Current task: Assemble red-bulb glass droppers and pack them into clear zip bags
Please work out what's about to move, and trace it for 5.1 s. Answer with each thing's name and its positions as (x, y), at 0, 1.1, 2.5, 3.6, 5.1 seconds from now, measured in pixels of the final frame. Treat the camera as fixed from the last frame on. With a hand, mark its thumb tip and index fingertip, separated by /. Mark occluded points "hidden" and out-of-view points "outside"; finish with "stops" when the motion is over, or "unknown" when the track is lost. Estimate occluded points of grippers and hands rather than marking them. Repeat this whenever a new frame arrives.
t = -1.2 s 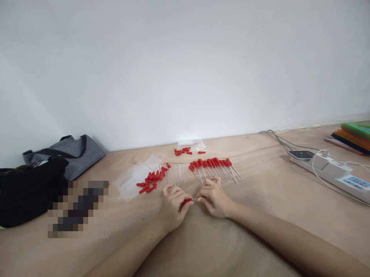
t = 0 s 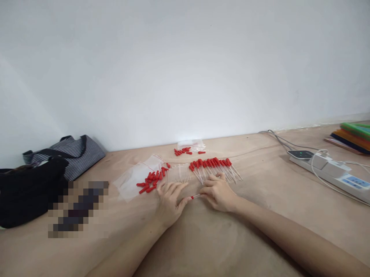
red-bulb glass dropper: (194, 197) (196, 169) hidden hidden hidden
clear glass dropper tube: hidden hidden (203, 197) (196, 193) (196, 201)
left hand: (188, 195)/(188, 188) (166, 164)/(164, 168) (179, 203)/(181, 202) (186, 195)/(188, 195) (191, 203)/(192, 207)
right hand: (202, 194)/(202, 197) (198, 169)/(200, 172) (215, 196)/(219, 197) (202, 195)/(199, 196) (201, 199)/(200, 206)

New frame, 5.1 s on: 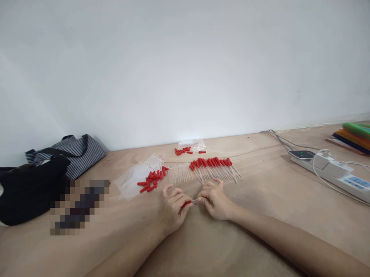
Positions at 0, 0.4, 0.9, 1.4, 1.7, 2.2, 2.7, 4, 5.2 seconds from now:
red rubber bulb: (187, 203) (187, 203) (186, 201) (186, 198) (193, 167) (193, 165) hidden (190, 167) (190, 167)
clear glass dropper tube: (197, 200) (196, 200) (196, 199) (195, 197) (201, 172) (198, 175) hidden (196, 177) (196, 177)
left hand: (191, 202)/(192, 206) (192, 200)/(192, 204) (191, 200)/(192, 203) (189, 197)/(190, 199) (178, 187)/(173, 176) (159, 172)/(160, 172) (169, 166)/(167, 162) (182, 203)/(182, 199) (189, 198)/(191, 198)
right hand: (201, 198)/(200, 205) (200, 197)/(199, 206) (200, 196)/(199, 206) (198, 198)/(200, 205) (207, 174)/(204, 172) (203, 169)/(204, 167) (193, 172)/(193, 172) (209, 198)/(212, 193) (201, 196)/(198, 198)

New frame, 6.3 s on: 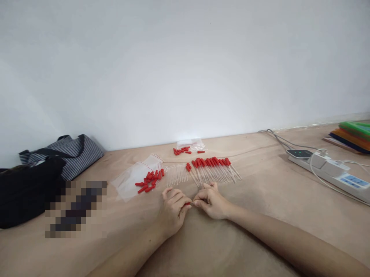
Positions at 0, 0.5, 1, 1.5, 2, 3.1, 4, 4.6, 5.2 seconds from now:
red rubber bulb: (188, 204) (186, 202) (182, 197) (188, 169) (189, 167) hidden hidden hidden hidden
clear glass dropper tube: (193, 203) (194, 200) (193, 196) (197, 176) (194, 175) hidden hidden hidden hidden
red rubber bulb: hidden hidden hidden hidden hidden (178, 199) (182, 196) (183, 193) (184, 192)
left hand: (190, 202)/(192, 206) (188, 201)/(190, 204) (184, 197)/(186, 197) (171, 186)/(169, 177) (162, 170)/(159, 170) (177, 193)/(174, 199) (184, 197)/(185, 199) (185, 195)/(187, 195) (186, 193)/(188, 195)
right hand: (195, 202)/(194, 209) (196, 199)/(197, 204) (197, 196)/(196, 199) (202, 178)/(202, 184) (196, 174)/(197, 174) (191, 175)/(192, 178) (205, 196)/(209, 193) (202, 190)/(203, 191) (198, 194)/(195, 195)

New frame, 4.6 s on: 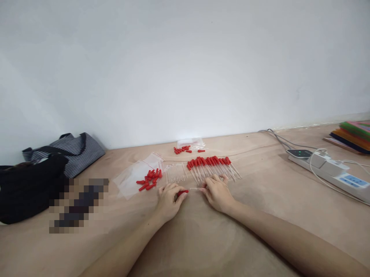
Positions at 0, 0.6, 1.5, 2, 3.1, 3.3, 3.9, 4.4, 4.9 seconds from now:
red rubber bulb: (183, 192) (184, 191) (185, 198) (185, 197) (187, 173) (187, 167) (186, 167) stops
clear glass dropper tube: (198, 189) (195, 191) (195, 195) (195, 195) (195, 181) (190, 175) hidden hidden (191, 177)
left hand: (185, 194)/(187, 193) (186, 191)/(188, 193) (189, 198)/(190, 201) (189, 197)/(190, 200) (168, 179)/(166, 171) (154, 176)/(153, 171) (152, 170)/(153, 169) (162, 170)/(157, 170) (169, 175)/(166, 179)
right hand: (203, 188)/(204, 190) (199, 193)/(195, 193) (198, 194)/(197, 199) (197, 192)/(197, 199) (195, 183)/(192, 181) (191, 176)/(190, 172) (187, 172)/(186, 173) (183, 171)/(183, 170) (195, 177)/(197, 181)

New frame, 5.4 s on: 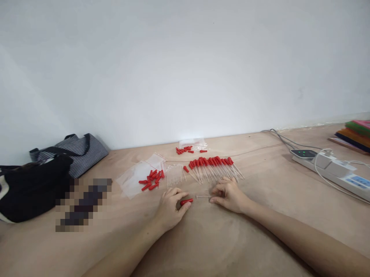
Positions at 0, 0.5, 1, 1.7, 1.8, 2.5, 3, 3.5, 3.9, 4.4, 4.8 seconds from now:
red rubber bulb: (187, 202) (186, 196) (186, 193) (188, 201) (188, 202) (187, 199) (188, 171) (190, 167) hidden hidden hidden
clear glass dropper tube: (205, 197) (203, 188) (198, 194) (198, 199) (198, 200) (196, 198) (196, 179) (195, 175) hidden hidden hidden
left hand: (189, 202)/(190, 196) (189, 196)/(191, 196) (188, 194)/(190, 195) (192, 200)/(193, 203) (192, 201)/(193, 204) (190, 199)/(191, 201) (180, 181)/(180, 179) (186, 169)/(187, 173) (184, 164)/(182, 169) (184, 162)/(184, 166) (159, 170)/(159, 171)
right hand: (210, 200)/(212, 198) (207, 189)/(206, 192) (203, 196)/(198, 196) (203, 198)/(198, 201) (202, 198)/(199, 203) (200, 197)/(197, 203) (202, 184)/(201, 188) (197, 176)/(200, 181) (196, 174)/(199, 178) (190, 179)/(194, 181) (194, 179)/(195, 181)

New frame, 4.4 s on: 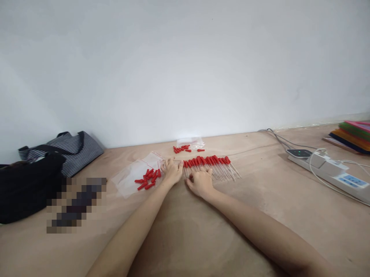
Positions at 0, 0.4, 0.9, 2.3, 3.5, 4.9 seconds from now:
red rubber bulb: hidden hidden (155, 175) (182, 196) (184, 195) (182, 185)
left hand: (181, 162)/(181, 166) (155, 169)/(155, 170) (161, 173)/(157, 176) (185, 195)/(187, 194) (188, 194)/(188, 196) (180, 188)/(178, 178)
right hand: (187, 179)/(191, 181) (191, 178)/(192, 181) (178, 171)/(180, 172) (199, 198)/(201, 192) (199, 195)/(197, 197) (202, 193)/(202, 196)

